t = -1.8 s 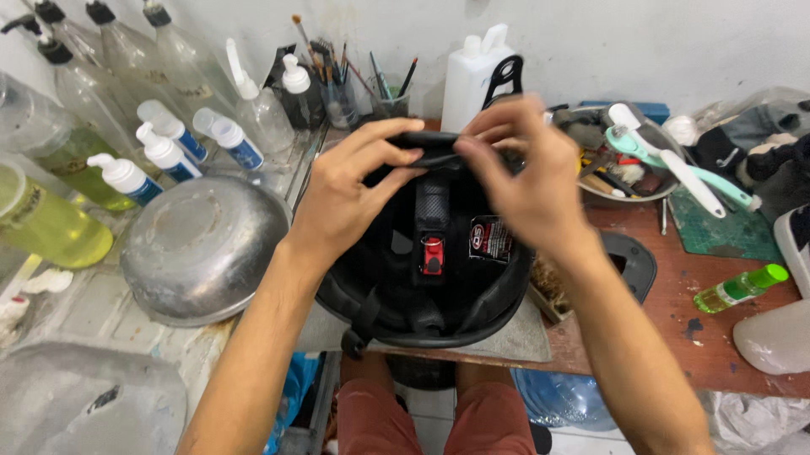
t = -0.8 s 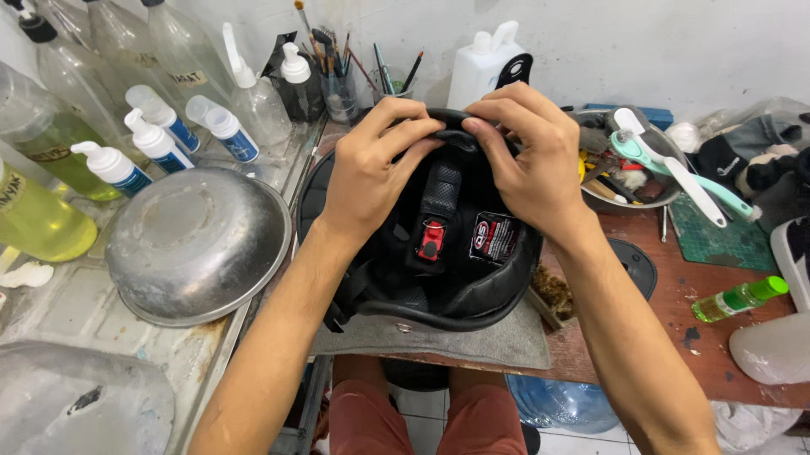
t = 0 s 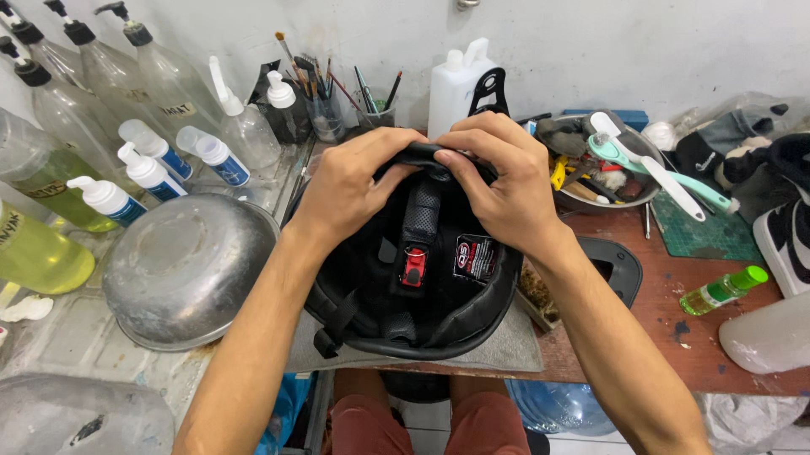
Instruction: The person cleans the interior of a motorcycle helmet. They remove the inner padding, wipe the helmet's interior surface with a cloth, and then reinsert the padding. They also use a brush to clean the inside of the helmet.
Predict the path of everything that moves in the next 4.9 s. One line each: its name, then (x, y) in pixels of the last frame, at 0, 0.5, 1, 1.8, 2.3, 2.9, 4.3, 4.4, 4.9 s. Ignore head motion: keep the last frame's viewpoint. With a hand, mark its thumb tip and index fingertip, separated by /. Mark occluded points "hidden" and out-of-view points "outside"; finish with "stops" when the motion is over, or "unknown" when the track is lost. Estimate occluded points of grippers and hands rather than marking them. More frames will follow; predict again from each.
black motorcycle helmet: (413, 255) (410, 264) (405, 269) (422, 272) (422, 284) (409, 280) (392, 255) (391, 257) (396, 260)
left hand: (422, 163)/(428, 138) (412, 172)/(416, 143) (412, 187)/(417, 176) (433, 179)/(435, 184) (436, 185)/(433, 191) (421, 200)/(417, 152) (401, 155)/(401, 144) (401, 157)/(401, 148) (411, 177)/(418, 149)
right hand: (439, 146)/(435, 142) (420, 181)/(420, 147) (439, 191)/(440, 182) (470, 182)/(466, 177) (473, 190)/(470, 189) (424, 206)/(434, 161) (414, 175)/(432, 180) (415, 173)/(433, 179) (434, 160)/(467, 169)

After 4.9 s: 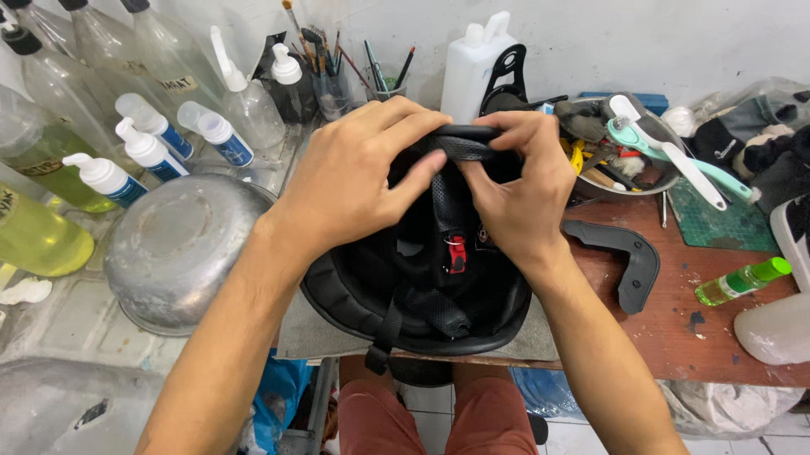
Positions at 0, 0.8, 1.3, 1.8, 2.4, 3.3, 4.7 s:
black motorcycle helmet: (420, 246) (424, 248) (425, 242) (415, 245) (407, 238) (428, 193) (433, 229)
left hand: (440, 157)/(447, 126) (430, 157)/(449, 126) (424, 144)/(435, 120) (424, 142)/(428, 127) (417, 143)/(421, 103) (446, 263)/(454, 221) (372, 162)/(400, 122)
right hand: (462, 139)/(500, 149) (470, 143)/(473, 126) (461, 133)/(458, 121) (465, 138)/(456, 121) (439, 133)/(439, 108) (495, 139)/(524, 98) (479, 219)/(461, 206)

